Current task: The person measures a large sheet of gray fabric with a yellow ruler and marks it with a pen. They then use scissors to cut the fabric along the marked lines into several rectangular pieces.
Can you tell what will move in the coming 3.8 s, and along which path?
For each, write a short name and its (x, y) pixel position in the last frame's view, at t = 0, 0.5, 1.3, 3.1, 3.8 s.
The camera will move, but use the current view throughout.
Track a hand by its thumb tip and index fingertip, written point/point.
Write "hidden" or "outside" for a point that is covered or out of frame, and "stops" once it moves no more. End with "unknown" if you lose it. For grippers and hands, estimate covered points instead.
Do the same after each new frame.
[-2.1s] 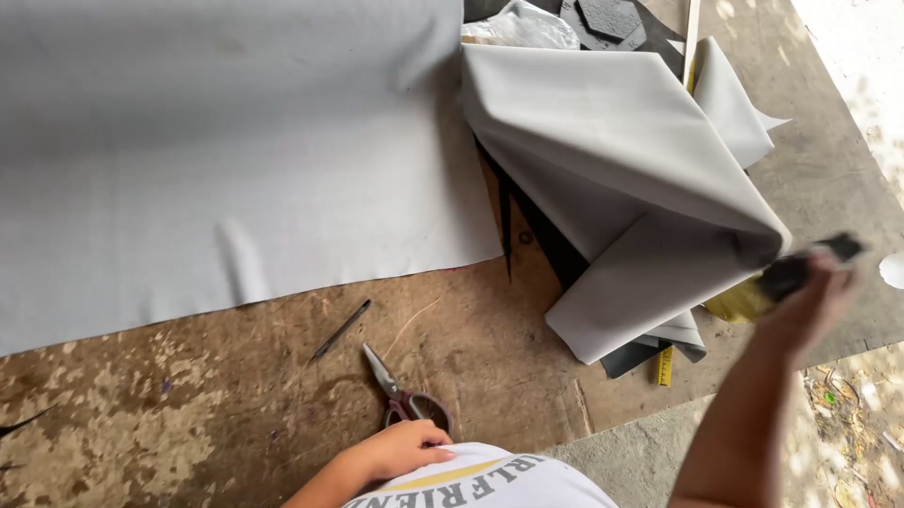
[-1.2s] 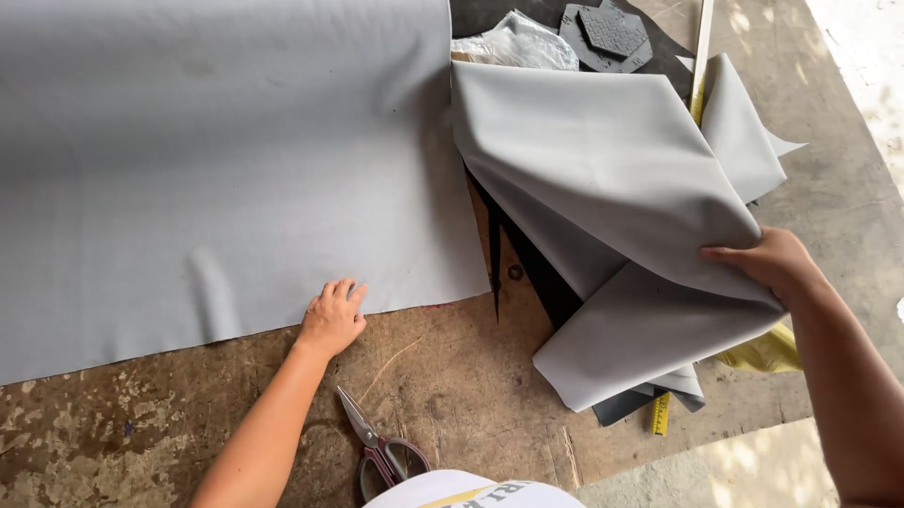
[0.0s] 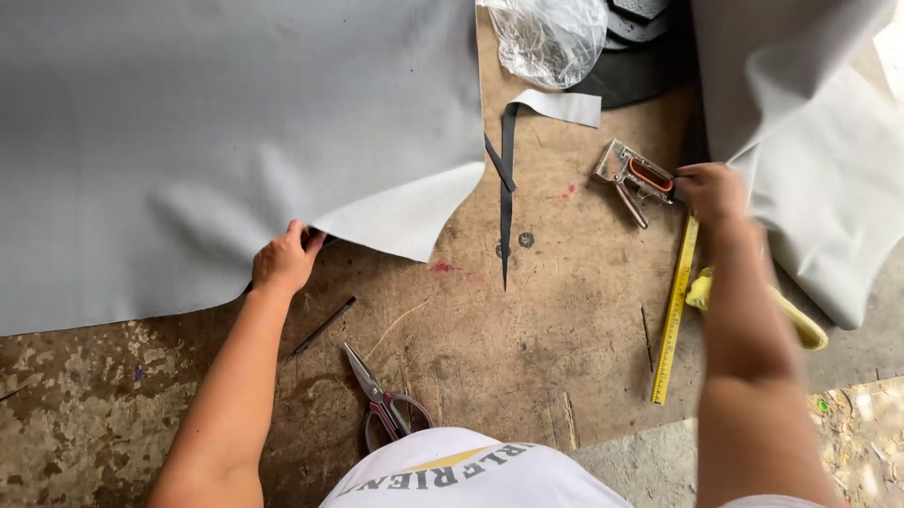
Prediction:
large gray fabric sheet: (247, 148) (243, 187) (123, 216) (147, 176) (4, 185)
folded gray fabric piece: (805, 155) (649, 224) stops
long yellow ruler: (688, 247) (688, 247) (688, 247) (573, 392) outside
black pen: (323, 326) (314, 329) (422, 451) hidden hidden
scissors with dark red handles: (380, 402) (380, 402) (389, 403) (532, 388) (532, 388)
left hand: (320, 236)/(304, 236) (303, 208)/(282, 204) (317, 344)/(324, 332) (48, 334)/(23, 327) outside
right hand: (683, 182)/(678, 168) (334, 338)/(305, 323) (396, 423)/(415, 389) outside (318, 387)/(334, 375)

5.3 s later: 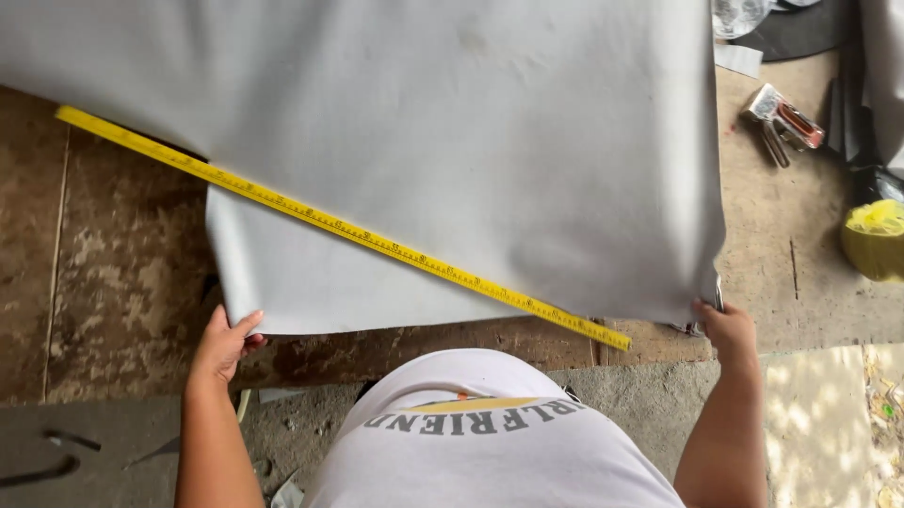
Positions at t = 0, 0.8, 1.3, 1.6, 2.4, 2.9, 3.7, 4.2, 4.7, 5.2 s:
large gray fabric sheet: (452, 148) (448, 149) (440, 121) stops
long yellow ruler: (343, 229) (408, 239) (497, 239) (488, 241) (484, 234) (516, 232) stops
black pen: hidden (536, 274) (641, 242) (601, 232) (607, 230) (605, 235) (537, 179) (492, 208) (484, 205) (477, 202)
left hand: (260, 312)/(248, 303) (249, 283)/(242, 285) (242, 242)/(228, 244) (239, 254)/(241, 241) (246, 247)/(220, 235) (261, 243)/(228, 232) (250, 247)/(227, 233) stops
right hand: (695, 304)/(697, 319) (515, 282)/(508, 264) (627, 235)/(619, 223) (570, 238)/(570, 227) (570, 225)/(574, 214) (573, 227)/(578, 215) (525, 199)/(523, 180) (459, 214)/(463, 205) (461, 212)/(460, 210) (461, 210)/(458, 210)

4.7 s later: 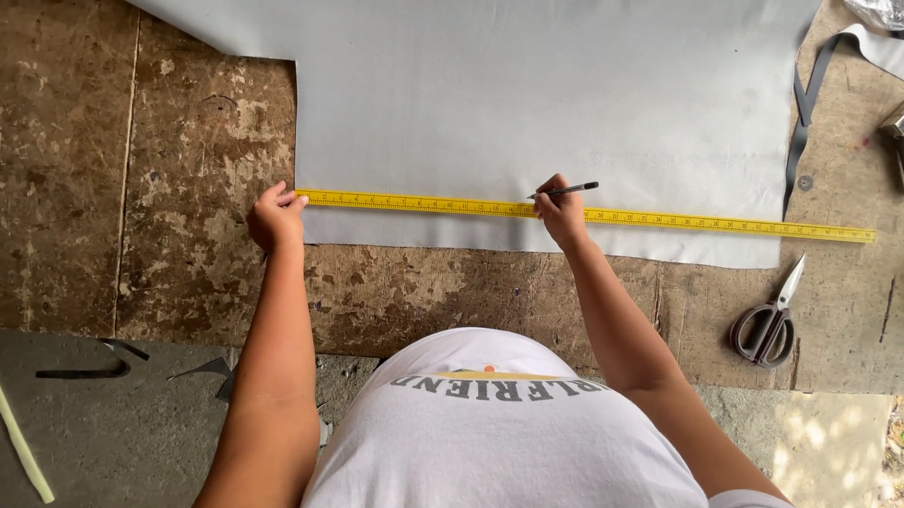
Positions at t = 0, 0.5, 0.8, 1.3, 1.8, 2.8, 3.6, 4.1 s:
long yellow ruler: (586, 216) (588, 215) (584, 217) (558, 215) (561, 212) (262, 299) (320, 266) (322, 266)
black pen: (565, 190) (557, 186) (585, 190) (815, 237) (803, 227) (536, 288) (544, 270) (550, 269)
left hand: (303, 200)/(283, 184) (305, 200)/(285, 183) (307, 201)/(284, 183) (305, 199)/(286, 186) (307, 195)/(287, 181) (47, 268)/(88, 235) (321, 356)/(328, 361) (323, 359)/(328, 356)
right hand: (537, 194)/(536, 192) (537, 192)/(534, 191) (556, 192)/(553, 186) (782, 237)/(779, 237) (775, 229)/(773, 231) (493, 279)/(496, 271) (511, 262)/(513, 257) (519, 264)/(520, 258)

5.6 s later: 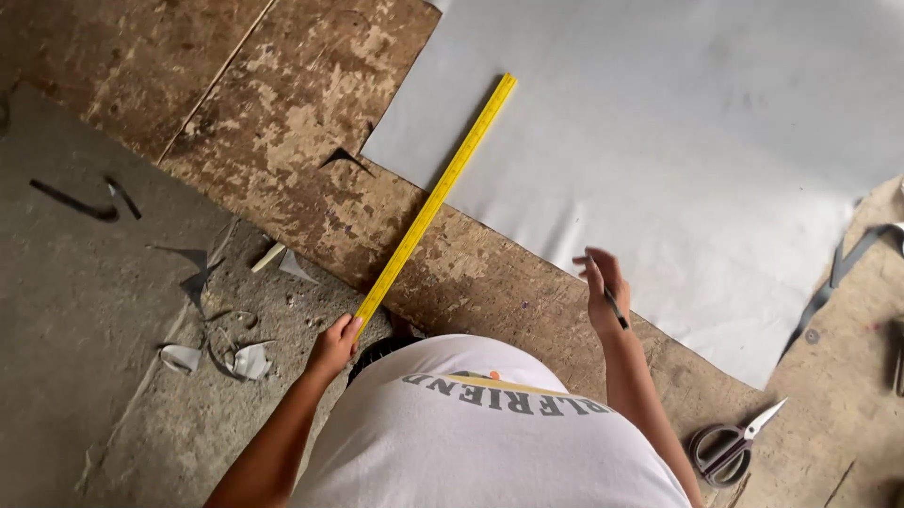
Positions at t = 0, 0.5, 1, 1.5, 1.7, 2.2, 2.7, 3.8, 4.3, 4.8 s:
long yellow ruler: (427, 214) (433, 205) (436, 201) (433, 205) (432, 199) (432, 198) (435, 193) (636, 322) stops
black pen: (607, 292) (557, 195) (548, 170) (523, 117) (513, 112) (540, 64) (535, 46) (792, 292) (751, 274) (728, 247)
left hand: (361, 316)/(359, 340) (372, 308)/(376, 319) (372, 306)/(377, 312) (369, 305)/(375, 308) (367, 304)/(376, 310) (368, 302)/(374, 314) (366, 298)/(373, 310) (578, 426)/(572, 433) (581, 423)/(577, 433) (584, 423)/(579, 435)
right hand: (592, 260)/(586, 253) (532, 185)/(532, 171) (525, 162)/(523, 150) (499, 125)/(498, 121) (494, 119)/(492, 119) (520, 67)/(516, 66) (526, 46)/(531, 64) (769, 279)/(767, 272) (723, 272)/(724, 261) (706, 253)/(701, 250)

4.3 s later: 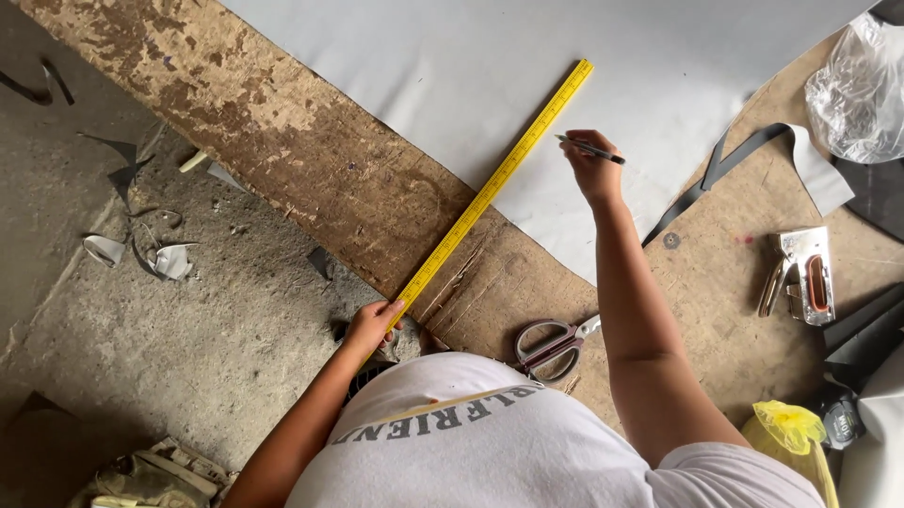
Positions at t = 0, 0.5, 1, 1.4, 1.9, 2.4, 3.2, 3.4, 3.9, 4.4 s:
long yellow ruler: (483, 200) (484, 201) (480, 209) (479, 210) (426, 117) (451, 19) (516, 131) (491, 78) (481, 40) (501, 50)
black pen: (592, 148) (580, 123) (588, 111) (613, 60) (635, 135) (548, 179) (577, 194) (578, 156) (583, 117) (500, 11)
left hand: (402, 300)/(402, 314) (404, 301)/(404, 316) (403, 308)/(403, 325) (401, 311)/(406, 318) (354, 227)/(353, 245) outside outside outside outside outside
right hand: (562, 144)/(566, 132) (556, 129)/(554, 127) (568, 122)/(565, 121) (598, 67)/(591, 65) (627, 118)/(621, 108) (498, 161)/(556, 135) (563, 187)/(572, 171) (568, 151)/(572, 133) (564, 110)/(582, 92) outside

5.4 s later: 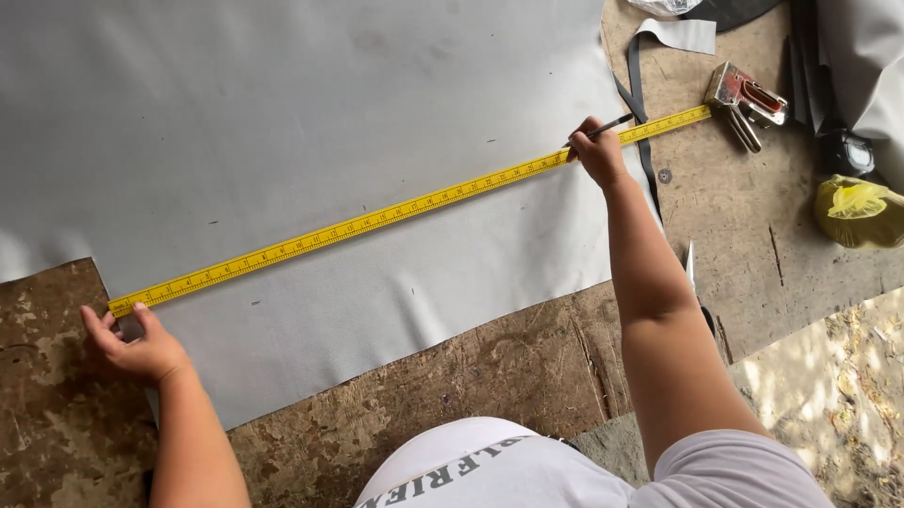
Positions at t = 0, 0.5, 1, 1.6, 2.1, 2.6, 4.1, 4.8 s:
long yellow ruler: (421, 206) (423, 205) (425, 204) (430, 173) (393, 176) (398, 174) (441, 252) (428, 261)
black pen: (599, 130) (614, 122) (606, 135) (584, 160) (582, 158) (330, 156) (635, 187) (639, 192)
left hand: (135, 306)/(78, 306) (131, 306)/(80, 305) (168, 307)/(117, 313) (201, 233)/(136, 251) (213, 231)/(138, 248) (218, 234)/(135, 248) (243, 321)/(162, 349) (258, 317)/(167, 350)
right hand: (575, 139)/(573, 141) (589, 131)/(587, 134) (583, 136)/(575, 143) (568, 148)/(569, 134) (568, 148)/(568, 130) (300, 160)/(305, 146) (617, 194)/(618, 182) (616, 204)/(620, 187)

